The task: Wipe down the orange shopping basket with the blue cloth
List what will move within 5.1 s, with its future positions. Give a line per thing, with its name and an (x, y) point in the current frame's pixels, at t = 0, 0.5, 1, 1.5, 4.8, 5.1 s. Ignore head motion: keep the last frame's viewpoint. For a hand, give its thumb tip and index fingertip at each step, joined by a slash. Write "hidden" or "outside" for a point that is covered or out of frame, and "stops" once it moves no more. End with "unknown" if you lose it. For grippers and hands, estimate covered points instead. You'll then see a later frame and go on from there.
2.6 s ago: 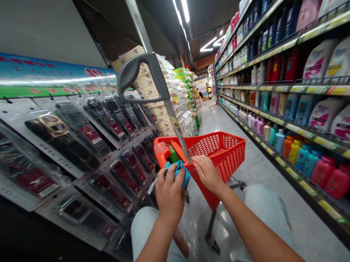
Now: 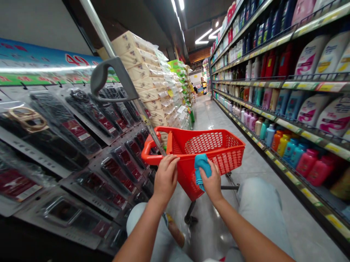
blue cloth: (202, 169) (203, 164) (207, 176) (204, 179) hidden (247, 160)
left hand: (177, 166)/(181, 158) (185, 155)/(186, 154) (191, 152)/(188, 154) (198, 151)/(191, 154) (191, 157)/(182, 160) (189, 160)/(180, 163)
right hand: (200, 168)/(205, 159) (202, 164)/(207, 157) (210, 172)/(211, 164) (205, 176)/(210, 171) unknown

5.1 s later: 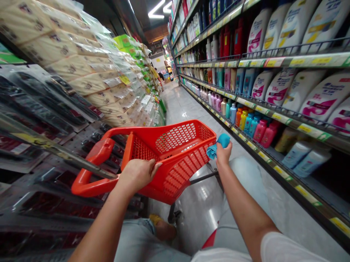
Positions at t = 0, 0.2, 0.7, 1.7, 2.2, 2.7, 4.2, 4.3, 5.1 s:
orange shopping basket cart: (167, 155) (168, 158) (170, 159) (167, 158) (170, 160) (169, 174) (170, 169) (167, 170) (159, 163)
blue cloth: (219, 145) (221, 140) (227, 153) (224, 176) (222, 189) (222, 166) (176, 122) (176, 129) (128, 137)
left hand: (160, 164)/(151, 169) (159, 167)/(149, 172) (156, 166)/(151, 171) (201, 196)/(200, 205) (199, 205)/(199, 216) (181, 231)/(180, 247) (176, 205)/(177, 199) (160, 188)/(162, 181) (135, 162)/(122, 154)
right hand: (219, 140)/(225, 136) (219, 138)/(224, 133) (222, 150)/(223, 146) unknown

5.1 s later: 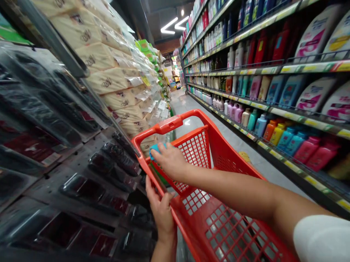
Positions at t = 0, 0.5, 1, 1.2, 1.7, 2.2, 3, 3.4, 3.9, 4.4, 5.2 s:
orange shopping basket cart: (205, 193) (203, 197) (200, 191) (201, 193) (202, 193) (205, 196) (210, 199) (211, 203) (208, 204) (217, 206) (233, 221)
blue cloth: (156, 150) (175, 159) (169, 174) (198, 164) (200, 183) (191, 194) outside (223, 216) (214, 183) outside outside
left hand: (170, 190)/(149, 175) (171, 192)/(150, 177) (170, 188)/(151, 175) (170, 189)/(150, 175) (171, 189)/(152, 175) (173, 190)/(152, 174) (175, 191)/(154, 174) (175, 193)/(153, 175) (175, 194)/(153, 177) (175, 192)/(155, 175) outside/(193, 253)
right hand: (158, 157)/(154, 153) (180, 166)/(174, 155) (176, 177)/(168, 170) (202, 169)/(198, 159) (203, 182)/(201, 182) (193, 196)/(191, 196) outside (237, 230)/(224, 215) (222, 188)/(216, 181) outside outside

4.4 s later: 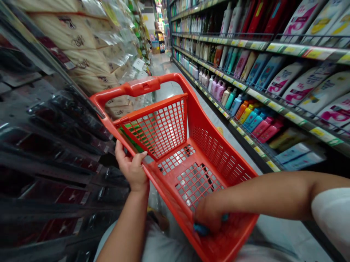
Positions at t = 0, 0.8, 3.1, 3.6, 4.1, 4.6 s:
orange shopping basket cart: (183, 162) (194, 170) (195, 162) (188, 159) (184, 155) (180, 150)
blue cloth: (203, 227) (246, 216) (227, 185) (198, 139) hidden hidden
left hand: (145, 151)/(122, 136) (187, 221)/(157, 193) (215, 198)/(214, 193) (151, 150)/(131, 131) unknown
right hand: (209, 234)/(206, 233) (251, 211)/(241, 216) (226, 182)/(225, 183) (196, 133)/(195, 134) unknown

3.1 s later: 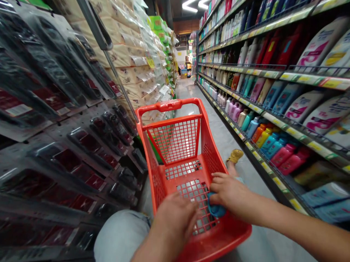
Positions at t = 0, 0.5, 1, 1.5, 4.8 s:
orange shopping basket cart: (186, 175) (185, 172) (182, 168) (178, 163) (190, 157)
blue cloth: (215, 206) (200, 155) hidden hidden (211, 194)
left hand: (196, 213)/(197, 208) (156, 158)/(145, 141) unknown
right hand: (215, 203)/(214, 204) (198, 150)/(198, 151) unknown

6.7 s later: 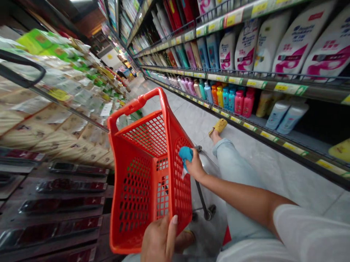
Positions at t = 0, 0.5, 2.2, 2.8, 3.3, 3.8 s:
orange shopping basket cart: (153, 175) (153, 168) (160, 150) (149, 155) (147, 167) (134, 172)
blue cloth: (185, 156) (189, 153) (208, 138) (187, 94) (193, 126) (197, 178)
left hand: (174, 221)/(176, 230) (154, 192)/(157, 177) (173, 142)/(174, 149) (164, 141)/(168, 149) (160, 156)/(166, 163) (153, 189)/(167, 182)
right hand: (187, 163)/(186, 152) (190, 155)/(190, 145) (204, 141)/(207, 133) (194, 113)/(187, 100) (204, 125)/(189, 115) (208, 161)/(187, 164)

